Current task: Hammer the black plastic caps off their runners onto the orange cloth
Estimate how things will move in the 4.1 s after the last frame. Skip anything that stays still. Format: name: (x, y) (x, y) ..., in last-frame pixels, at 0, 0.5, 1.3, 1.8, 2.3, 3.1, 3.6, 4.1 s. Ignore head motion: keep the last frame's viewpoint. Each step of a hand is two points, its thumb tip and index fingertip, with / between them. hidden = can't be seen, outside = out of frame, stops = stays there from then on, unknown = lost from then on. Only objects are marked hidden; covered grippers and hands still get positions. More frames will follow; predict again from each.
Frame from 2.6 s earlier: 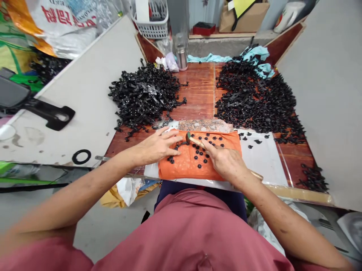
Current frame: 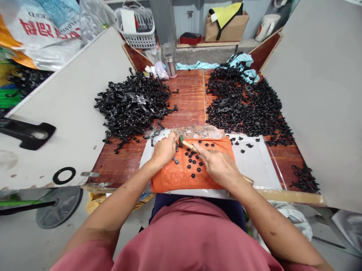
wooden-handled hammer with green head: (196, 150) (201, 145) (244, 99) (267, 107) (227, 144) (235, 159) stops
black plastic runner: hidden hidden hidden (251, 112) (206, 144) (180, 146) stops
left hand: (175, 139)/(175, 140) (174, 137)/(173, 140) (185, 131)/(186, 129) (202, 141)/(206, 141) (200, 139)/(202, 145) (178, 142)/(177, 150) stops
right hand: (202, 156)/(194, 142) (205, 152)/(201, 141) (241, 108)/(240, 108) (255, 110)/(256, 109) (214, 156)/(215, 153) (234, 165)/(229, 165) unknown

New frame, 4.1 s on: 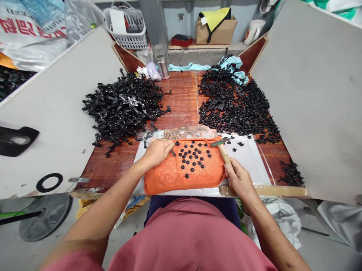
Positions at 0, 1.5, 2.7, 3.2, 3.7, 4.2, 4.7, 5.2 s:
wooden-handled hammer with green head: (226, 158) (192, 145) (210, 154) (198, 155) (197, 150) (209, 153) (211, 161) (209, 164)
black plastic runner: (173, 148) (174, 149) (174, 147) (174, 148) (166, 152) (165, 148) (169, 161) (174, 161)
left hand: (173, 144)/(170, 152) (173, 145)/(173, 149) (176, 149)/(174, 153) (177, 151)/(175, 153) (165, 153)/(174, 157) (164, 152)/(166, 142) (170, 147)/(172, 151) (173, 147)/(172, 149)
right hand: (225, 164)/(221, 160) (196, 150)/(189, 136) (215, 161)/(209, 147) (202, 162)/(195, 147) (200, 155)/(193, 142) (215, 161)/(209, 146) (217, 170)/(211, 155) (215, 172)/(208, 158)

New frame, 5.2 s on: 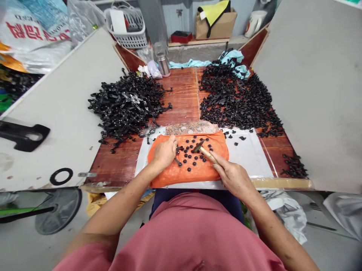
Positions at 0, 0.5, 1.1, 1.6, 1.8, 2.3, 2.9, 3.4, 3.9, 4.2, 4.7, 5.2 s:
wooden-handled hammer with green head: (210, 157) (206, 151) (197, 147) (203, 146) (234, 137) (241, 111) (276, 115) (264, 125) (228, 153) (228, 166) (227, 168) (202, 164)
black plastic runner: hidden hidden hidden hidden hidden hidden (252, 111) (243, 123) (180, 150) (177, 167) (179, 168) (180, 168)
right hand: (217, 165)/(210, 151) (212, 159)/(205, 144) (203, 157)/(195, 142) (208, 155)/(203, 142) (235, 144)/(233, 145) (244, 118)/(241, 119) (263, 108)/(263, 111) (248, 119)/(249, 122) (218, 159)/(214, 151) (229, 175)/(225, 179) (229, 176)/(221, 171) (210, 176)/(201, 159)

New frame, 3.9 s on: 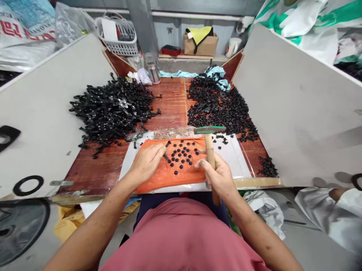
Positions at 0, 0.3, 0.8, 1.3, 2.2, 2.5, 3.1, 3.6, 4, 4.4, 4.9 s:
wooden-handled hammer with green head: (210, 154) (212, 167) (211, 170) (188, 167) (200, 166) (201, 170) (200, 172) (196, 176) (196, 177) (189, 178) (189, 176)
black plastic runner: (167, 153) (163, 170) (165, 172) (167, 172) (163, 169) (167, 171) (167, 171) (168, 171) (168, 171) (168, 171) (165, 173)
left hand: (166, 149)/(167, 157) (164, 167)/(162, 176) (166, 168)/(164, 175) (167, 167)/(165, 173) (163, 171)/(166, 172) (169, 172)/(168, 175) (169, 173)/(169, 175) (171, 173)/(169, 176) (171, 174)/(167, 176) (171, 173)/(167, 175) (161, 171)/(166, 164)
right hand: (201, 160)/(199, 153) (212, 176)/(209, 181) (212, 178)/(206, 173) (195, 177)/(187, 161) (206, 175)/(200, 159) (207, 180)/(201, 166) (205, 181)/(200, 166) (203, 185)/(194, 170) (201, 188)/(194, 170) (198, 186)/(189, 172) (195, 184)/(188, 170)

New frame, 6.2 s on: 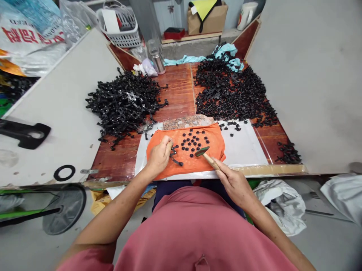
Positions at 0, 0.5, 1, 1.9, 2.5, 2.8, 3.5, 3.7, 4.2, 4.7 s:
wooden-handled hammer with green head: (212, 163) (211, 163) (211, 164) (194, 155) (223, 142) (228, 98) (257, 103) (238, 132) (225, 156) (222, 166)
black plastic runner: (173, 157) (179, 155) (179, 156) (177, 157) (140, 111) hidden hidden hidden hidden hidden
black plastic runner: hidden hidden hidden hidden hidden hidden (232, 100) (213, 127) (173, 159) (181, 149)
left hand: (171, 143)/(173, 146) (176, 142)/(177, 144) (176, 143)/(177, 145) (176, 143)/(175, 144) (146, 113)/(146, 118) unknown
right hand: (218, 170)/(209, 156) (217, 171)/(208, 157) (216, 172)/(208, 158) (203, 162)/(195, 148) (225, 150)/(222, 150) (226, 108)/(226, 109) (240, 107)/(241, 107) (223, 140)/(225, 140) (225, 167)/(219, 163) (226, 175)/(219, 168)

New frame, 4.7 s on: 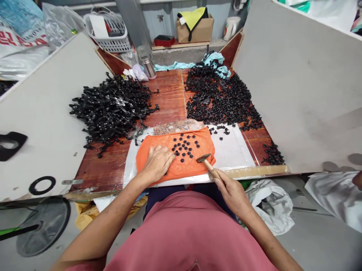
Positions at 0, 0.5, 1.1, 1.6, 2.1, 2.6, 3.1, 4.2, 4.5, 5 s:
wooden-handled hammer with green head: (212, 169) (211, 167) (196, 157) (191, 156) (190, 156) (196, 153) (207, 170) (197, 163) (196, 163) (205, 166)
black plastic runner: (171, 154) (174, 155) (174, 156) (174, 156) (169, 163) (169, 162) (172, 160) (169, 167) (166, 167) (157, 151)
left hand: (174, 156)/(171, 162) (174, 157)/(171, 163) (174, 156)/(171, 163) (174, 156)/(171, 163) (169, 160)/(174, 158) (172, 164)/(168, 166) (176, 160)/(172, 163) (164, 159)/(171, 157) (163, 166)/(170, 171) (158, 149)/(159, 153)
right hand: (216, 179)/(210, 171) (216, 176)/(210, 166) (205, 166)/(196, 152) (200, 164)/(192, 150) (196, 163)/(189, 151) (203, 162)/(194, 148) (215, 178)/(207, 164) (204, 171)/(196, 157) (205, 171)/(197, 158) (212, 175)/(203, 161)

